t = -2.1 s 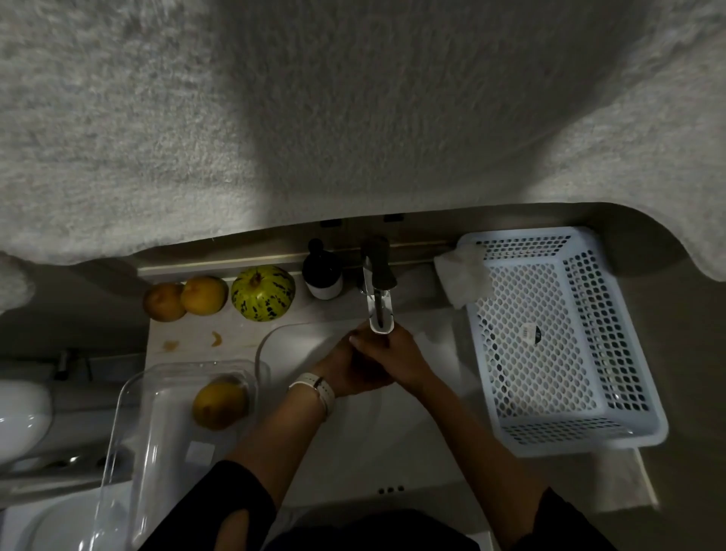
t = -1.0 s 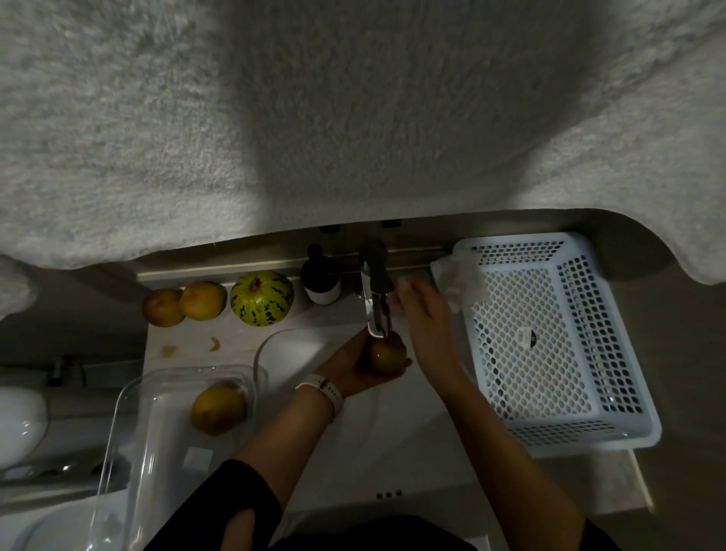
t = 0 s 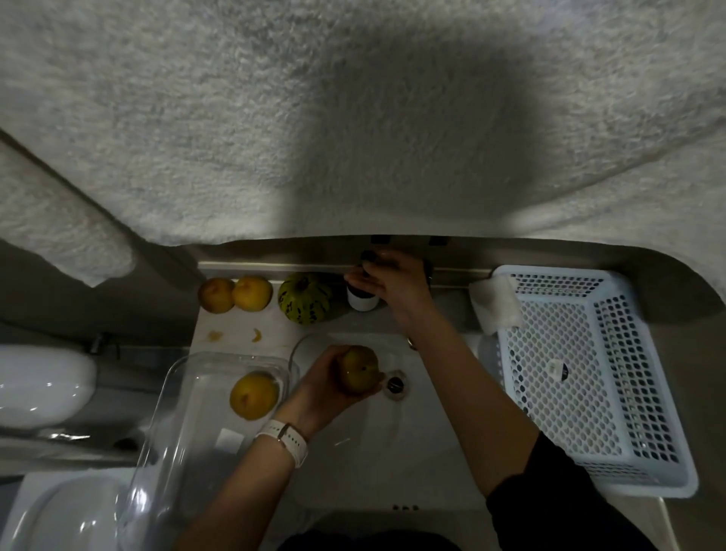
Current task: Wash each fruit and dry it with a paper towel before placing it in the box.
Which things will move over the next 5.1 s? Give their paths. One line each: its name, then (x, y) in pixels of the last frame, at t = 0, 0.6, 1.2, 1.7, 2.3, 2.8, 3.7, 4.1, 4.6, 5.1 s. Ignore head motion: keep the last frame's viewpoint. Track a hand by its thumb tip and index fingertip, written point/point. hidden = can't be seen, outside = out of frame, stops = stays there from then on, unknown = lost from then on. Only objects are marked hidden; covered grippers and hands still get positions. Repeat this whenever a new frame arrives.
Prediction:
yellow peach: (357, 369) (348, 361) (342, 347) (360, 382) (378, 390) (368, 384) (363, 392) (387, 387) (367, 394) (391, 383)
left hand: (356, 349)/(371, 353) (345, 343)/(359, 348) (335, 330)/(360, 332) (354, 346)/(377, 347) (374, 353)/(385, 361) (363, 348)/(376, 361) (354, 334)/(388, 359) (383, 371)/(379, 341) (376, 364)/(388, 372) (402, 374)/(402, 352)
right hand: (365, 267)/(365, 257) (366, 269)/(358, 263) (391, 270)/(384, 268) (356, 350)/(348, 329) (382, 346)/(367, 357) (371, 359)/(361, 346) (370, 364)/(363, 355) (384, 354)/(375, 360) (375, 359)/(367, 345) (396, 356)/(374, 360)

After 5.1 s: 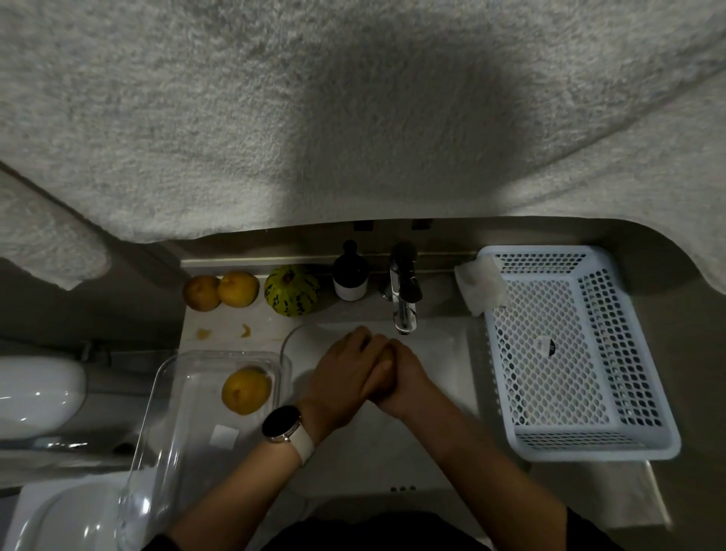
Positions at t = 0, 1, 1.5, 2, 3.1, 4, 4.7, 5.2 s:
yellow peach: (380, 368) (370, 365) (372, 363) (373, 360) (399, 349) (395, 359) (400, 355) (390, 356)
left hand: (390, 358)/(390, 337) (360, 341)/(373, 344) (358, 348)/(368, 346) (352, 347)/(368, 348) (397, 323)/(409, 334) (396, 335)/(395, 345) (411, 325)/(408, 340) (384, 321)/(392, 335)
right hand: (385, 342)/(363, 347) (367, 333)/(355, 345) (365, 334)/(352, 333) (389, 344)/(373, 349) (429, 282)/(409, 299) (387, 336)/(383, 344) (407, 329)/(396, 336) (385, 320)/(388, 334)

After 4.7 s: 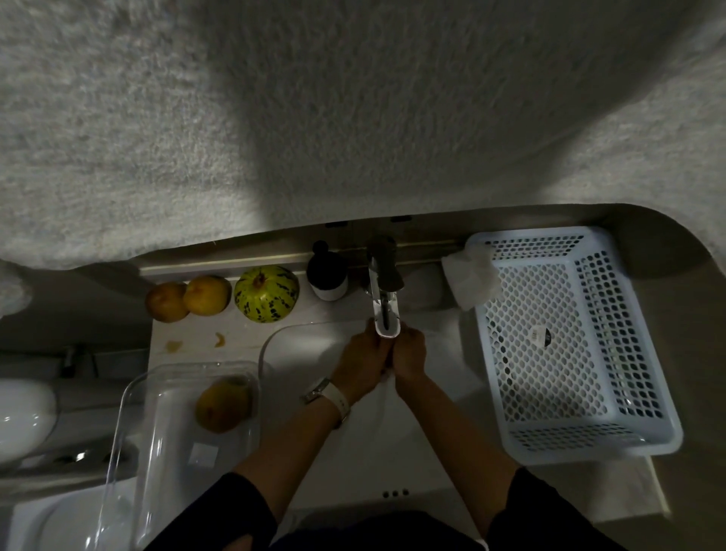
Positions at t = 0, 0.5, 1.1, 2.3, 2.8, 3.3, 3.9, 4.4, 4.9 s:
yellow peach: (386, 357) (375, 360) (378, 357) (374, 355) (375, 355) (383, 358) (382, 357) (377, 369) (372, 388)
left hand: (396, 326)/(395, 340) (368, 322)/(378, 335) (375, 337)/(378, 340) (360, 332)/(367, 338) (369, 326)/(388, 336) (394, 321)/(405, 342) (381, 328)/(390, 338) (382, 347)/(384, 354) (369, 376)/(387, 378)
right hand: (394, 328)/(382, 337) (368, 322)/(371, 337) (367, 328)/(363, 334) (369, 324)/(361, 335) (368, 326)/(371, 332) (378, 322)/(376, 305) (405, 318)/(400, 277) (429, 321)/(431, 287) (473, 300)/(470, 255)

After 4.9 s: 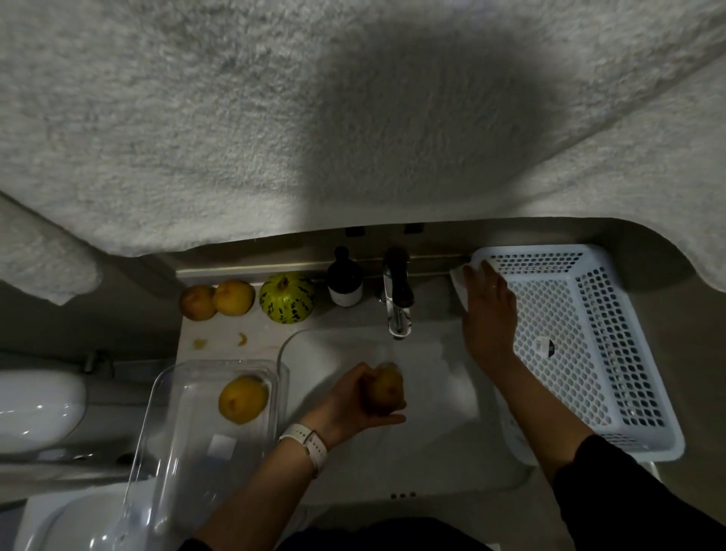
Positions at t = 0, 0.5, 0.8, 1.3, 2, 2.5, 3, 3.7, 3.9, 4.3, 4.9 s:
yellow peach: (383, 386) (389, 378) (390, 375) (374, 392) (363, 400) (367, 390) (375, 378) (370, 389) (372, 386) (386, 384) (388, 382)
white paper towel: (465, 282) (511, 281) (455, 331) (388, 377) (375, 380) (378, 373) (395, 380) (388, 378) (390, 378) (408, 367) (409, 390)
left hand: (381, 374)/(397, 378) (379, 363)/(394, 368) (374, 353)/(408, 369) (371, 360)/(397, 361) (371, 363)/(403, 372) (364, 362)/(380, 373) (378, 368)/(378, 366) (370, 349)/(375, 363) (371, 348)/(371, 364) (394, 366)/(387, 377) (403, 410)/(394, 359)
right hand: (479, 308)/(475, 266) (525, 281)/(515, 265) (466, 348)/(464, 315) (400, 369)/(409, 347) (375, 353)/(375, 354) (380, 342)/(370, 344) (390, 360)/(379, 362) (377, 340)/(379, 350) (391, 342)/(384, 350) (427, 335)/(408, 348) (400, 356)/(374, 363)

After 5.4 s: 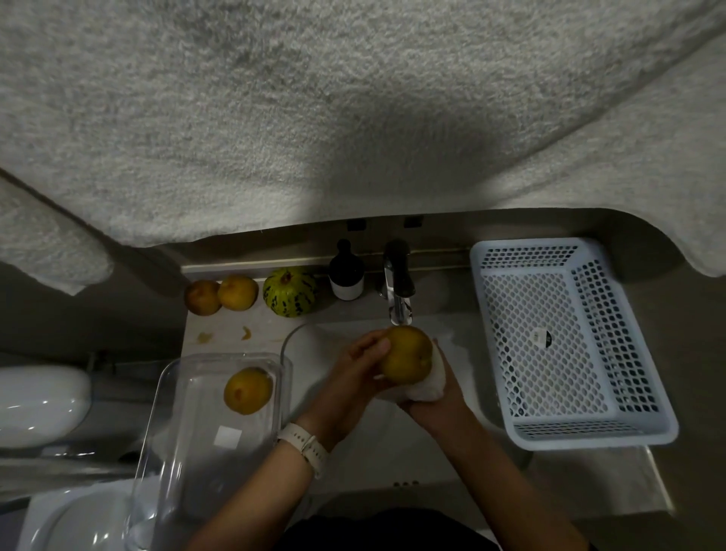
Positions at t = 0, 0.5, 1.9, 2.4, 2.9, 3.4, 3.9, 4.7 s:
yellow peach: (405, 354) (404, 362) (444, 341) (431, 346) (402, 356) (289, 362) (190, 397) (196, 397)
white paper towel: (424, 381) (418, 384) (466, 277) (475, 268) (475, 269) (476, 284) stops
left hand: (397, 343)/(404, 332) (391, 346)/(406, 348) (445, 329)/(433, 338) (432, 332)/(424, 342) (401, 342)/(396, 351) (297, 366)/(280, 343) (213, 403)/(192, 374) (219, 410)/(183, 370)
right hand: (418, 347)/(396, 350) (406, 345)/(382, 352) (477, 247)/(477, 263) (471, 271)/(497, 257) (461, 264)/(504, 247) (318, 348)/(307, 324) (247, 404)/(231, 362) (259, 404)/(243, 362)

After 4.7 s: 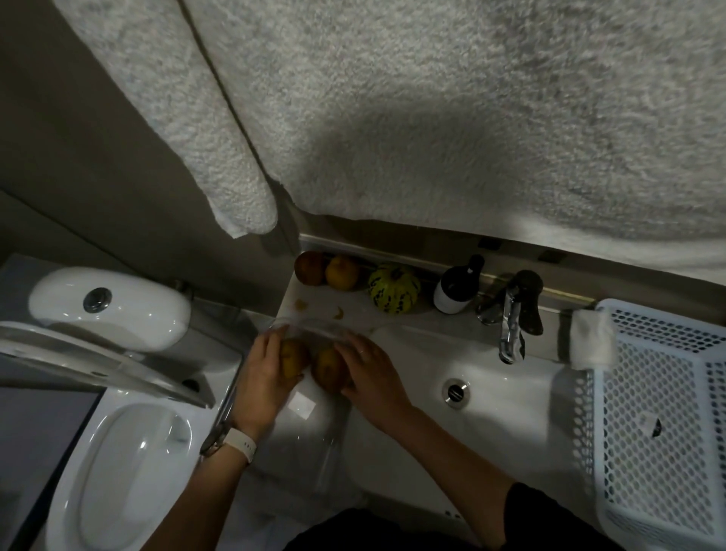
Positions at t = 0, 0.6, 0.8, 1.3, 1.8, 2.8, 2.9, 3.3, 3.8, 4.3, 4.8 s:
yellow peach: (343, 273) (343, 273) (344, 273) (347, 274) (468, 368) (493, 378) (494, 377) (472, 377) (479, 380) (484, 380) (488, 371)
left hand: (308, 378)/(286, 330) (347, 297)/(330, 263) (353, 296)/(346, 256) (360, 290)/(338, 256) (465, 358)/(467, 354) (498, 356)/(507, 370) (500, 357)/(514, 372) (469, 344)/(488, 367) (481, 348)/(494, 372) (488, 354)/(484, 365) (480, 345)/(486, 365)
right hand: (341, 385)/(337, 340) (358, 355)/(359, 317) (369, 338)/(377, 303) (412, 318)/(413, 290) (527, 328)/(535, 311) (550, 338)/(544, 331) (519, 353)/(512, 352) (476, 346)/(474, 352) (481, 347)/(483, 348) (493, 354)/(488, 355) (508, 361)/(507, 345)

